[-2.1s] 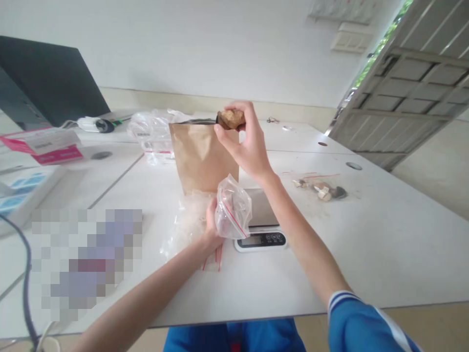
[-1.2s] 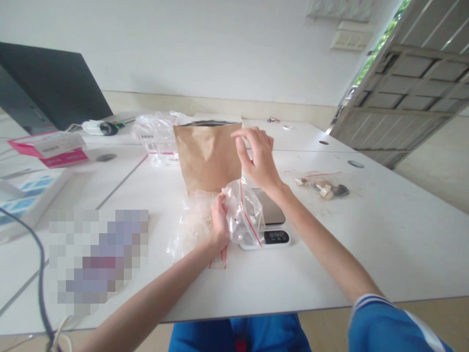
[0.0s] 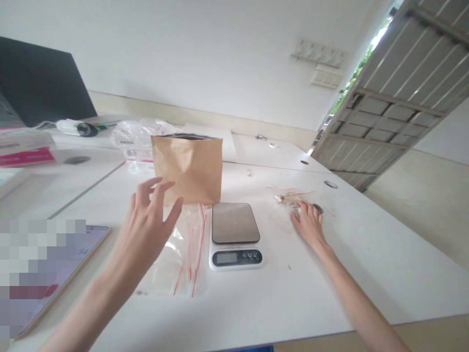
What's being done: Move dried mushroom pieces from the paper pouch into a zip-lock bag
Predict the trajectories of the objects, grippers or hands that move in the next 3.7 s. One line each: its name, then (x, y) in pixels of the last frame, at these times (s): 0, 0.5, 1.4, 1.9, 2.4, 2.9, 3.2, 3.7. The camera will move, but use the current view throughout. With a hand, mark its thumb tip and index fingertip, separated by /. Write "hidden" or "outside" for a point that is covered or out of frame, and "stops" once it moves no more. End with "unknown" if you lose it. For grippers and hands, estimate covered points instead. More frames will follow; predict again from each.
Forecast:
clear zip-lock bag with red seal: (183, 249) (181, 250) (176, 272) stops
clear zip-lock bag with red seal: (308, 207) (307, 207) (205, 267) (211, 233) (212, 241) (209, 222) (204, 202) (210, 190)
dark dried mushroom pieces: hidden hidden hidden hidden hidden hidden (196, 202) (204, 188)
left hand: (179, 203)/(174, 185) (192, 255)/(198, 239) (198, 236)/(203, 247) (198, 223)/(205, 237) (200, 209)/(199, 226) (197, 200)/(198, 223) (188, 210)/(180, 231) (188, 206)/(198, 213)
right hand: (294, 212)/(297, 203) (307, 206)/(301, 201) (202, 278)/(204, 273) (184, 209)/(201, 216) (193, 221)/(197, 206) (199, 208)/(205, 223) (223, 187)/(237, 193) (232, 160)/(239, 177)

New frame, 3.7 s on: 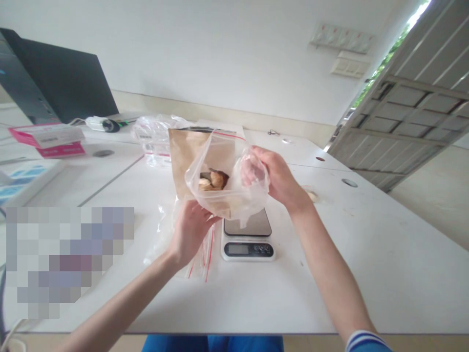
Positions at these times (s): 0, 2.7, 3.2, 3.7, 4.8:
clear zip-lock bag with red seal: (226, 180) (207, 207) stops
dark dried mushroom pieces: (218, 179) (207, 204) (205, 205) (207, 115) hidden
pale dried mushroom pieces: (205, 183) (200, 211) stops
left hand: (203, 195)/(212, 203) (199, 204)/(203, 208) (208, 205)/(205, 207) (207, 208)/(206, 204) (207, 207)/(202, 207)
right hand: (248, 151)/(253, 169) (202, 204)/(193, 204) (204, 181)/(207, 198) (213, 84)/(206, 108) (177, 115)/(181, 128)

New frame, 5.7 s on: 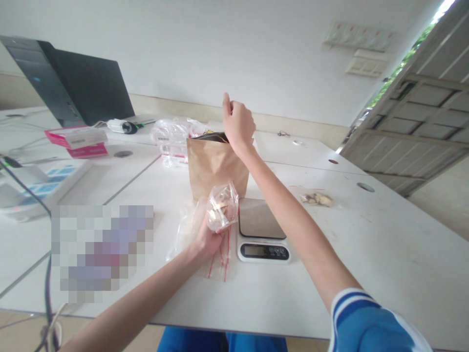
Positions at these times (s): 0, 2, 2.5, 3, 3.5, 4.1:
clear zip-lock bag with red seal: (222, 206) hidden (222, 211) (224, 209) (238, 224) (237, 217)
pale dried mushroom pieces: (219, 210) (217, 212) (223, 178) hidden hidden hidden
right hand: (223, 94)/(222, 117) (222, 219)/(220, 205) (222, 188)/(216, 178) (216, 132)/(219, 134) (233, 187)/(244, 193) (247, 234)/(243, 221)

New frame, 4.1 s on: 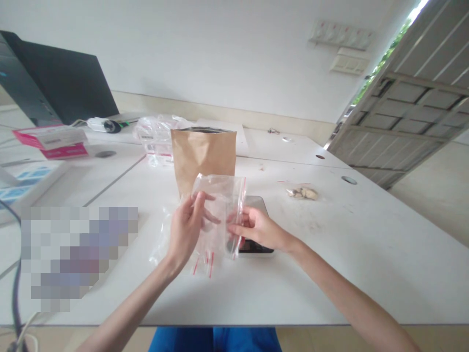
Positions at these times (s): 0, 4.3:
clear zip-lock bag with red seal: (219, 213) (200, 235)
zip-lock bag of dried mushrooms: (303, 193) (253, 151)
left hand: (204, 191)/(212, 199) (232, 113)/(220, 137)
right hand: (227, 230)/(227, 218) (287, 115)/(286, 139)

